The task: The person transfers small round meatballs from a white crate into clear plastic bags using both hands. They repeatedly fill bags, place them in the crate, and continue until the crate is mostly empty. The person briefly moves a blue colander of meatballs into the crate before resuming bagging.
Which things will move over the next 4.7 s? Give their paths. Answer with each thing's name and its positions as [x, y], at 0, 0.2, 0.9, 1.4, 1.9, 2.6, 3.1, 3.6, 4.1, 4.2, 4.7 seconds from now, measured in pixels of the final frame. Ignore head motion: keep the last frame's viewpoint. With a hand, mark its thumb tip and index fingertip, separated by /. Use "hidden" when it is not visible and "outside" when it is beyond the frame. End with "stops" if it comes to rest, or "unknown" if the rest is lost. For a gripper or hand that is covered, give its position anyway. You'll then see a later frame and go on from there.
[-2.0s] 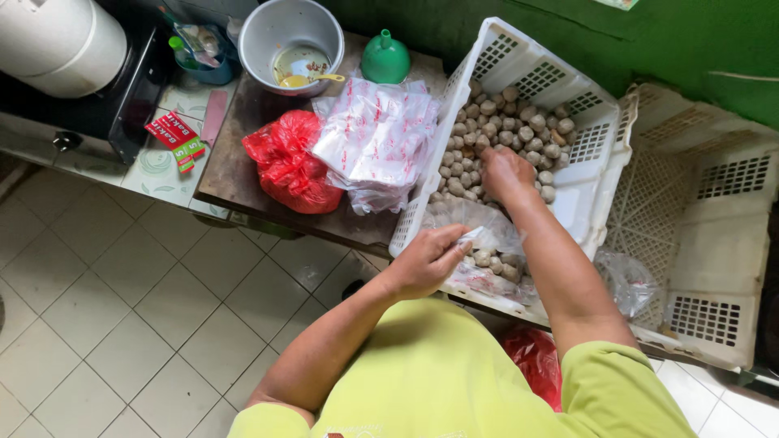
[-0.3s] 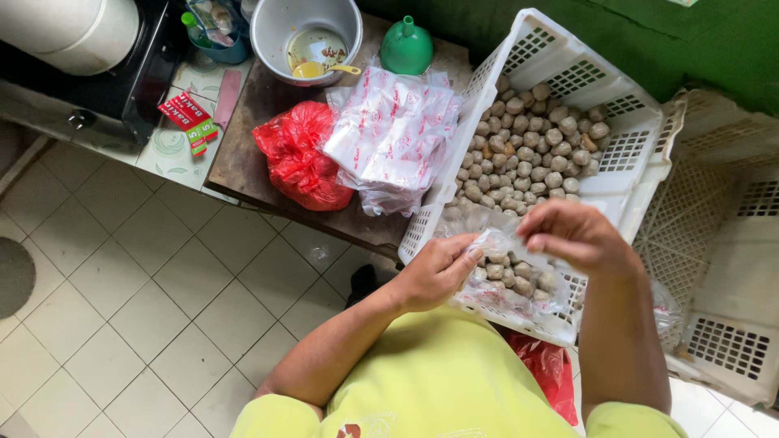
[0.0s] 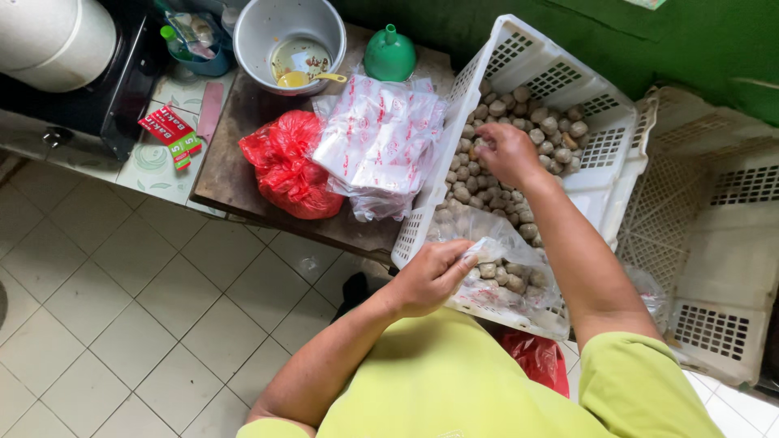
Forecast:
stack of red-printed plastic bags: [380, 141] [380, 141] [380, 135] [349, 84] [373, 116] [387, 138] [386, 139] [359, 109] [386, 141] stops
small round meatball: hidden hidden hidden [539, 165] [504, 277] hidden hidden hidden hidden hidden hidden
left hand: [476, 257]/[475, 261] [476, 258]/[475, 263] [375, 187]/[386, 163] [324, 126]/[323, 104] [346, 164]/[340, 143] [392, 189]/[393, 167] [395, 209]/[401, 190] [310, 120]/[319, 119] [395, 201]/[398, 182] [390, 204]/[389, 180] [474, 265]/[442, 215]
right hand: [471, 145]/[473, 125] [461, 147]/[462, 122] [471, 153]/[470, 131] [530, 166]/[535, 151] [501, 295]/[502, 265] [562, 262]/[563, 241] [589, 247]/[592, 236] [592, 238]/[597, 228] [584, 213]/[596, 200] [579, 198]/[585, 187] [541, 180]/[540, 171]

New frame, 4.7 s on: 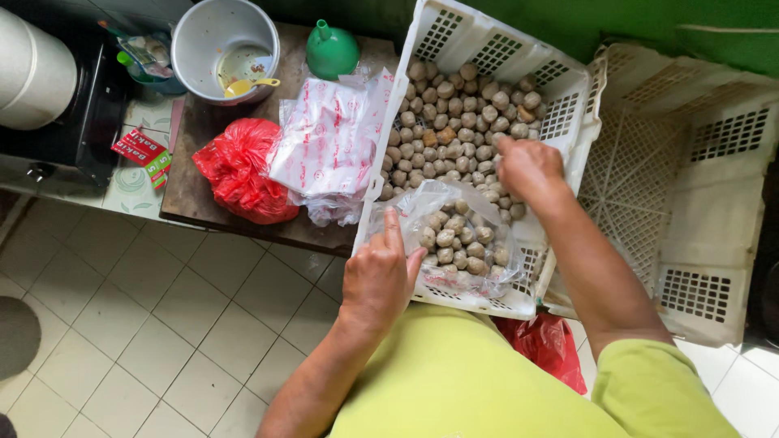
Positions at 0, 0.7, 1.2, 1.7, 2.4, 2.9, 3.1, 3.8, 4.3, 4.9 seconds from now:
clear plastic bag of meatballs: [458, 238] [455, 248] [439, 242] [434, 226] [455, 244] [441, 244] [441, 245] [428, 242] [440, 246] [437, 246]
small crumpled clear plastic bag: [602, 272] [602, 272] [602, 272] [602, 272] [602, 272] [602, 272] [602, 272] [602, 272] [599, 252] [450, 164]
left hand: [426, 253]/[388, 207] [406, 262]/[410, 250] [402, 241]/[414, 226] [380, 209]/[386, 204] [402, 267]/[409, 246] [393, 254]/[394, 247] [393, 256]/[393, 250] [383, 229]/[399, 223] [383, 254]/[394, 242] [399, 270]/[406, 253]
right hand: [499, 158]/[498, 149] [497, 163]/[498, 149] [453, 238]/[466, 219] [502, 227]/[501, 209] [513, 251]/[526, 250] [495, 192]/[489, 181] [494, 187]/[493, 178] [427, 260]/[432, 237] [623, 255]/[621, 238] [467, 152]/[486, 115]

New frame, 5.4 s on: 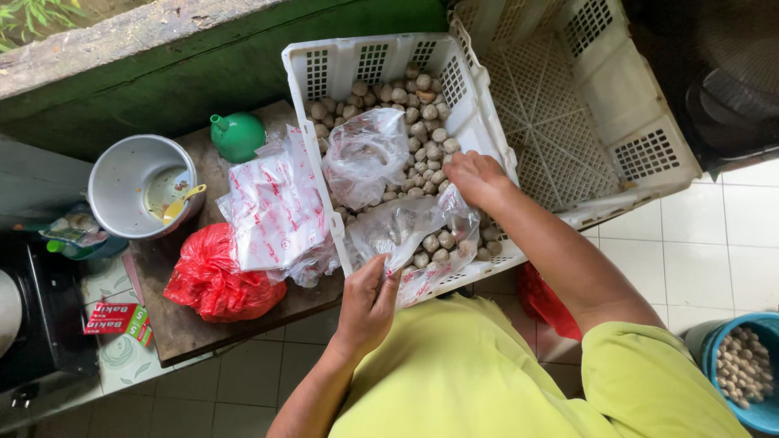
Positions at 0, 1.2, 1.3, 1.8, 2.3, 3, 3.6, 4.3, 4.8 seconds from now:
clear plastic bag of meatballs: [421, 241] [413, 248] [414, 252] [426, 246] [424, 248] [427, 243] [419, 245] [419, 229] [460, 225]
small round meatball: hidden hidden hidden hidden hidden [483, 132] [555, 242] hidden hidden
left hand: [396, 268]/[394, 269] [382, 246]/[393, 231] [384, 250]/[394, 233] [379, 260]/[394, 254] [372, 261]/[387, 252] [376, 251]/[392, 240] [370, 241]/[385, 224] [394, 319]/[390, 303] [526, 401]/[526, 392]
right hand: [460, 177]/[452, 173] [445, 263]/[450, 242] [423, 266]/[420, 244] [450, 159]/[447, 156] [433, 166]/[432, 157] [489, 146]/[491, 124] [547, 255]/[552, 228] [490, 374]/[512, 361] outside

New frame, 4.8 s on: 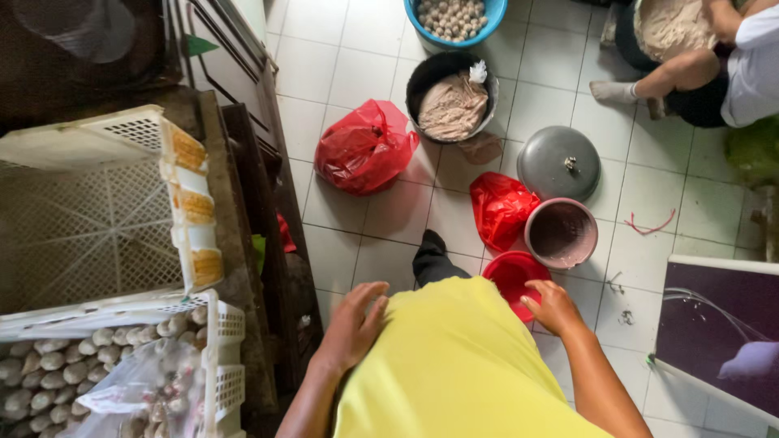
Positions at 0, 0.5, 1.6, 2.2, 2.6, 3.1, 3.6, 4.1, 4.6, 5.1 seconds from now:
blue plastic colander: [454, 12] [454, 12] [454, 12] [454, 12] [454, 12] [460, 15] [449, 38] [371, 70] [277, 216] [52, 373]
left hand: [384, 306]/[385, 293] [387, 225]/[384, 222] [348, 120]/[354, 126] [386, 93]/[386, 101] [406, 24]/[389, 34] outside outside/[416, 6] [356, 107]/[327, 108] [341, 320]/[329, 313] outside
right hand: [518, 299]/[523, 282] [520, 199]/[524, 190] [484, 156]/[492, 155] [485, 98]/[488, 105] [473, 16]/[471, 25] outside outside [436, 7]/[443, 8] [325, 71]/[317, 73] [144, 185]/[144, 224]

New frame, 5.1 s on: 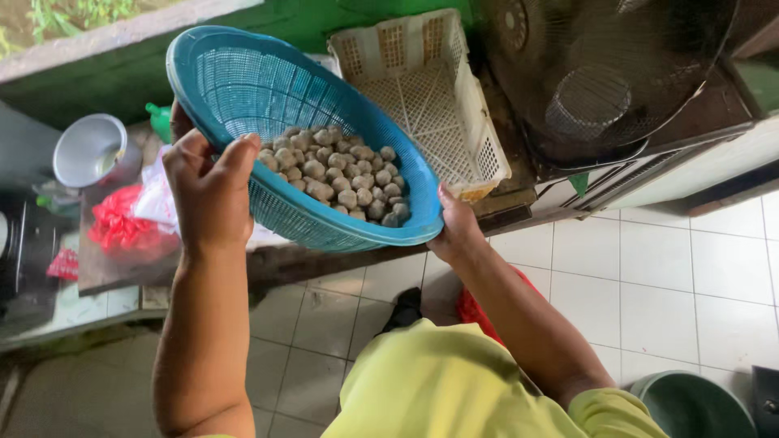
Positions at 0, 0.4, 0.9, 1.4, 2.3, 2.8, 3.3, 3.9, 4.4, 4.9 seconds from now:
blue plastic colander: [307, 144] [339, 100] [351, 89] [314, 56] [426, 281] [654, 432] outside [719, 412] stops
left hand: [254, 131]/[254, 136] outside/[305, 20] outside/[393, 25] [410, 100]/[395, 103] [409, 319]/[415, 314] [602, 410]/[613, 386] outside/[773, 423] outside/[777, 421] [747, 395]/[735, 378] [689, 403]/[675, 382]
right hand: [438, 180]/[410, 178] [411, 157]/[402, 161] [388, 168]/[385, 178] [423, 189]/[401, 192] [563, 379]/[557, 362] outside outside outside outside [704, 383]/[695, 385]

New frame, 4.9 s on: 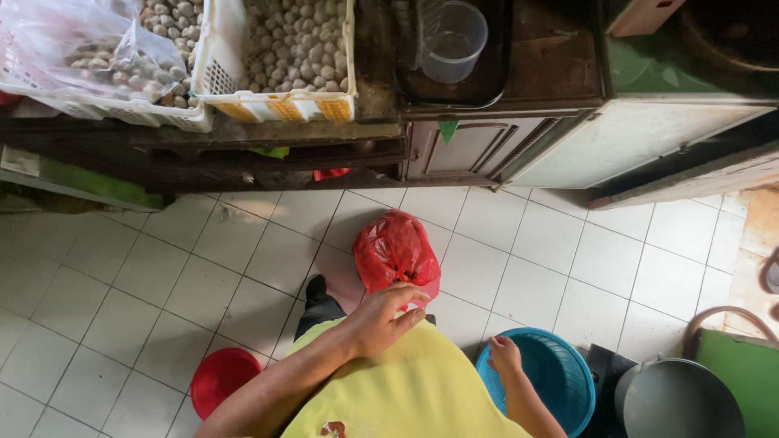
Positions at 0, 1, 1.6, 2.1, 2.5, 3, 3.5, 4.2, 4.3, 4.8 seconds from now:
clear plastic bag of meatballs: [122, 63] [122, 63] [154, 81] [172, 103] [175, 97] [163, 94] [155, 96] [153, 89] [151, 93] [158, 92]
small round meatball: hidden hidden hidden hidden hidden hidden hidden [137, 1] [119, 35] hidden
left hand: [422, 313]/[426, 298] [78, 164]/[30, 148] [86, 36]/[71, 20] [81, 64]/[92, 61] [95, 67]/[111, 71] [77, 61]/[93, 61] [73, 55]/[96, 49] [52, 46]/[78, 39] [54, 49]/[82, 43] [58, 52]/[87, 47]
right hand: [481, 318]/[480, 322] [312, 195]/[320, 191] [166, 90]/[163, 81] [192, 116]/[202, 110] [175, 48]/[193, 41] [188, 38]/[180, 30] [96, 55]/[99, 51] [128, 12]/[137, 9] [106, 43]/[120, 42] outside

